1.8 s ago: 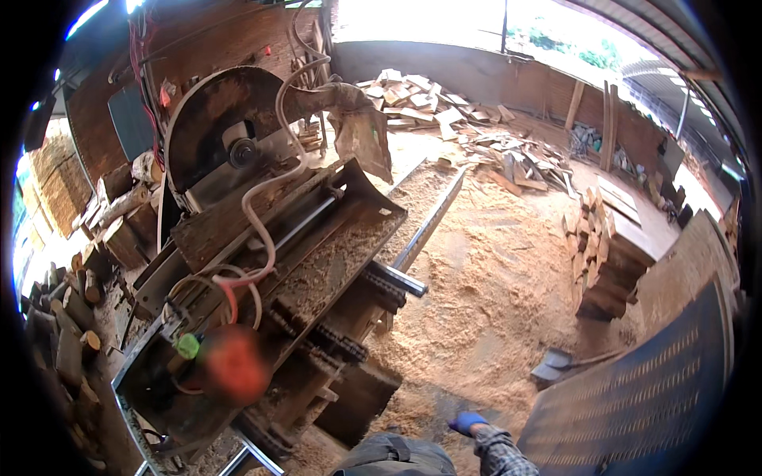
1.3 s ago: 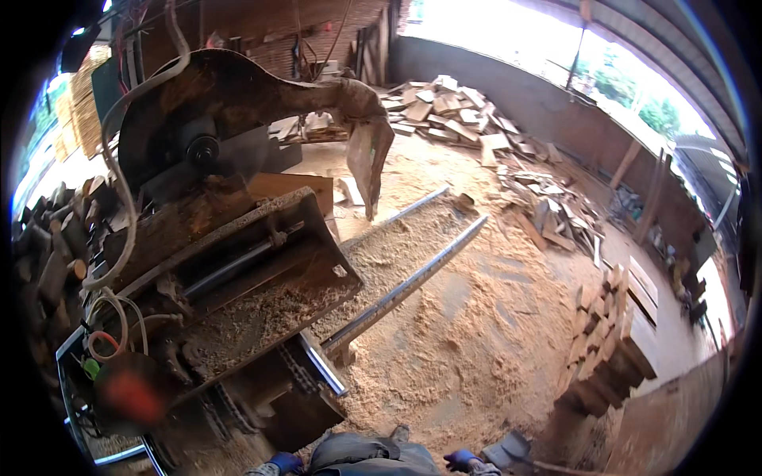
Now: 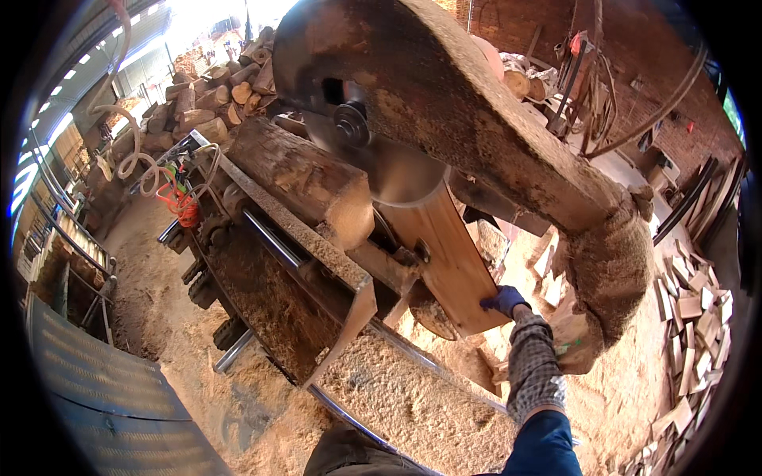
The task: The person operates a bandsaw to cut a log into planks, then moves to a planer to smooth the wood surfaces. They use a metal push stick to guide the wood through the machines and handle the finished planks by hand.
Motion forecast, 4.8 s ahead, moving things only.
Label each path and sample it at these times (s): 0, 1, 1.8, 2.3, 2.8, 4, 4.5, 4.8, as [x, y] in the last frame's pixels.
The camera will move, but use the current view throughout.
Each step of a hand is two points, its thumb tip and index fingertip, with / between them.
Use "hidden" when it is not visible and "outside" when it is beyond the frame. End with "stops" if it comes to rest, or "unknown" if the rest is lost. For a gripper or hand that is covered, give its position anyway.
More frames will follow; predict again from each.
sawn wooden plank: [446, 262] [433, 465] [448, 465] [451, 471] [448, 462] [461, 461] [443, 442] [439, 446]
left hand: outside [383, 465]/[388, 459] outside [469, 419]/[485, 392] outside/[423, 475] [413, 473]/[420, 469] [385, 451]/[373, 457] [389, 457]/[375, 457]
right hand: [483, 303]/[492, 297] outside outside outside outside outside outside/[424, 467] [434, 441]/[458, 425]

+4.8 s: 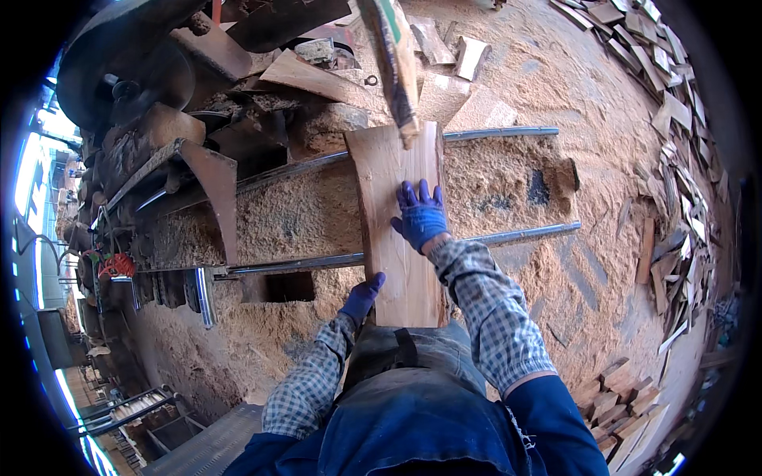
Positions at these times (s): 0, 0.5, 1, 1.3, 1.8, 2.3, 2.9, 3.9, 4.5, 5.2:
sawn wooden plank: [398, 224] [400, 220] [405, 225] [401, 222] [414, 225] [451, 234] [495, 244] [486, 229] [486, 239] [497, 30]
left hand: [383, 275]/[381, 288] [382, 275]/[384, 280] [377, 275]/[377, 279] [380, 272]/[377, 278] [403, 288]/[403, 290] [491, 346]/[486, 323] [490, 326]/[504, 302] [467, 308]/[477, 287] [453, 220]/[447, 218] [416, 279]/[414, 278]
right hand: [394, 224]/[401, 191] [401, 295]/[401, 265] [442, 312]/[453, 295] [423, 329]/[432, 313] [448, 301]/[473, 281] [507, 296]/[503, 287] [489, 312]/[477, 302] [514, 313]/[497, 309] [525, 308]/[513, 313] [474, 173]/[463, 176]

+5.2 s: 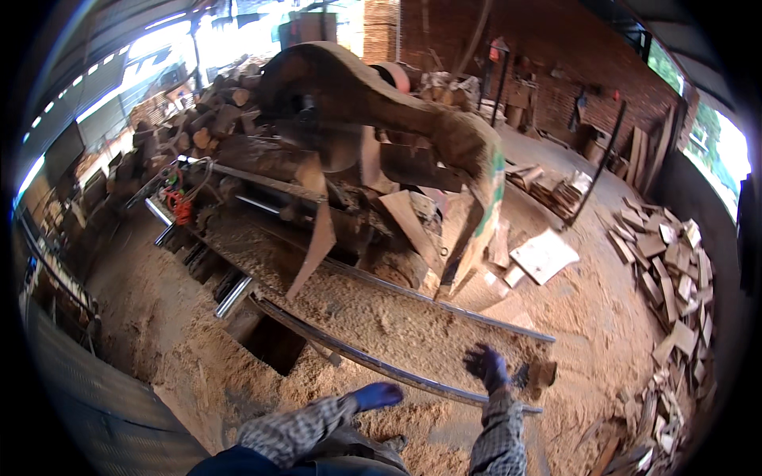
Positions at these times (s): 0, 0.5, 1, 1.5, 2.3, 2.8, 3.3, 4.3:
metal saw carriage with push bar: [238, 226] [238, 226] [238, 226] [238, 226] [213, 198] [191, 198] [181, 173] [185, 159]
partly sawn log: [272, 161] [272, 161] [272, 161] [228, 156] [162, 152] [163, 145] [188, 135] [210, 137]
left hand: [400, 398]/[397, 399] [263, 446]/[265, 454] [226, 392]/[234, 397] [174, 392]/[179, 397] [143, 308]/[147, 317] [151, 264]/[152, 267] [218, 161]/[223, 155] [224, 158]/[229, 155]
right hand: [482, 347]/[472, 347] [352, 426]/[351, 430] [295, 387]/[301, 392] [177, 298]/[180, 300] [150, 187]/[153, 184] [146, 188]/[148, 183] [147, 192]/[156, 182] [149, 192]/[159, 187]

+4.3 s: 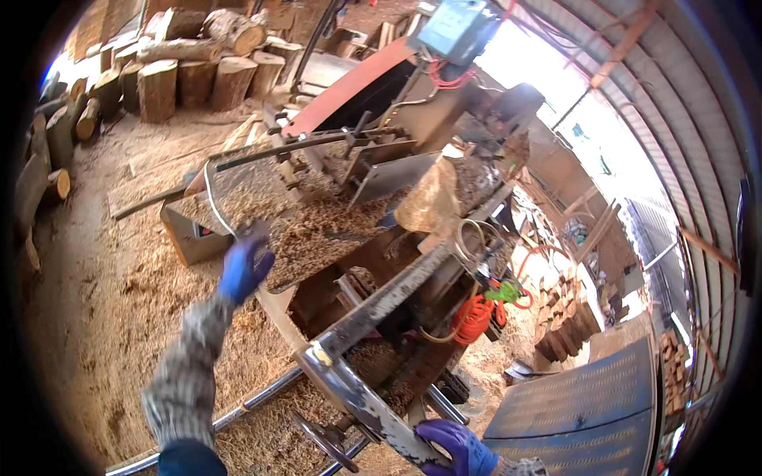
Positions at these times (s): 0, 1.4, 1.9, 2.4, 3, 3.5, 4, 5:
metal saw carriage with push bar: [411, 309] [426, 306] [402, 342] [357, 361] [343, 373] [324, 395] [337, 377] [350, 361]
partly sawn log: [446, 193] [445, 188] [429, 202] [397, 201] [374, 192] [367, 195] [378, 193] [391, 192]
metal handwheel: [325, 441] [274, 442] outside outside outside outside [211, 472] [246, 438]
left hand: [268, 250]/[262, 238] outside outside outside outside outside outside [286, 448]/[275, 438]
right hand: [428, 474]/[423, 436] outside outside outside outside outside outside outside

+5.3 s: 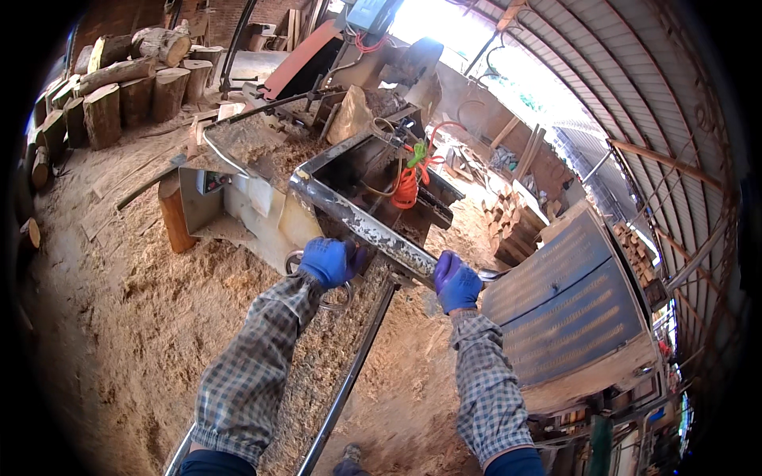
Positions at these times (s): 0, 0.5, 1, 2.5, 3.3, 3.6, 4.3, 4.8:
metal saw carriage with push bar: [375, 190] [375, 193] [375, 201] [368, 189] [343, 240] [337, 254] [306, 294] [262, 346]
partly sawn log: [355, 113] [363, 128] [358, 149] hidden [330, 157] [323, 161] [297, 184] [250, 243]
metal handwheel: [319, 277] [327, 269] [331, 266] [324, 253] [284, 356] stops
long metal fence lever: [274, 105] [274, 105] [274, 105] [274, 105] [274, 105] [181, 163] [216, 178] [208, 184]
left hand: [363, 251]/[347, 257] [361, 244]/[348, 249] [365, 239]/[353, 243] [369, 251]/[363, 250] [237, 285]/[234, 272] [165, 199]/[152, 185] [197, 231]/[187, 227] [184, 386]/[188, 382]
right hand: [445, 256]/[447, 260] [437, 248]/[440, 253] [437, 243]/[440, 248] [439, 243]/[443, 253] [424, 360]/[424, 356] [407, 390]/[407, 392] [356, 450]/[359, 442] [317, 474]/[319, 450]

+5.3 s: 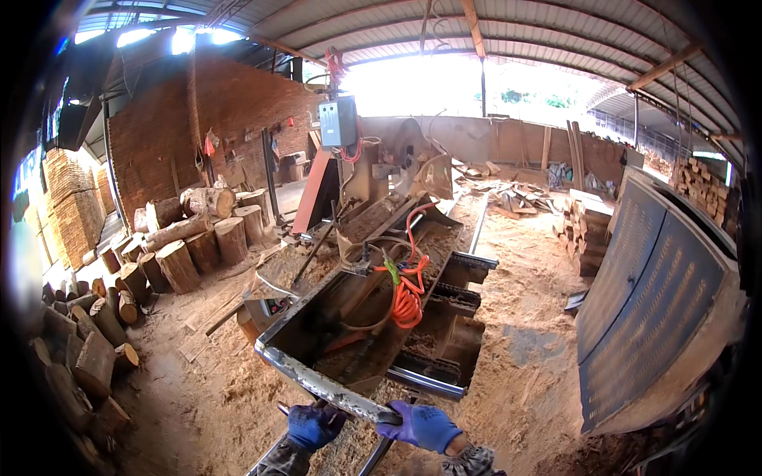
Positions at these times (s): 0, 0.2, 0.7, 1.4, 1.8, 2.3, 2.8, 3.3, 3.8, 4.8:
metal saw carriage with push bar: [369, 309] [366, 311] [339, 313] [310, 323] [324, 313] [342, 299] [360, 292] [372, 295] [381, 291] [387, 281]
partly sawn log: [363, 228] [357, 232] [327, 239] [287, 257] [299, 250] [317, 243] [337, 246] hidden hidden hidden
metal handwheel: [304, 419] [296, 434] [283, 419] [309, 416] [327, 397] [345, 373] [363, 354] [372, 337] [363, 331] [373, 322]
left hand: [342, 416]/[335, 415] [319, 414]/[312, 418] [270, 381]/[279, 389] [278, 370]/[287, 377] [296, 350]/[305, 359] [317, 326]/[325, 331] [337, 310]/[342, 317] [350, 302]/[357, 310] [349, 297]/[356, 304] [359, 290]/[367, 298]
right hand: [379, 428]/[391, 408] [363, 429]/[380, 418] [343, 416]/[359, 415] [373, 395]/[380, 389] [390, 366]/[397, 362] [409, 332]/[417, 332] [422, 312]/[431, 314] [431, 304]/[439, 304] [430, 298]/[438, 301] [436, 288]/[450, 295]

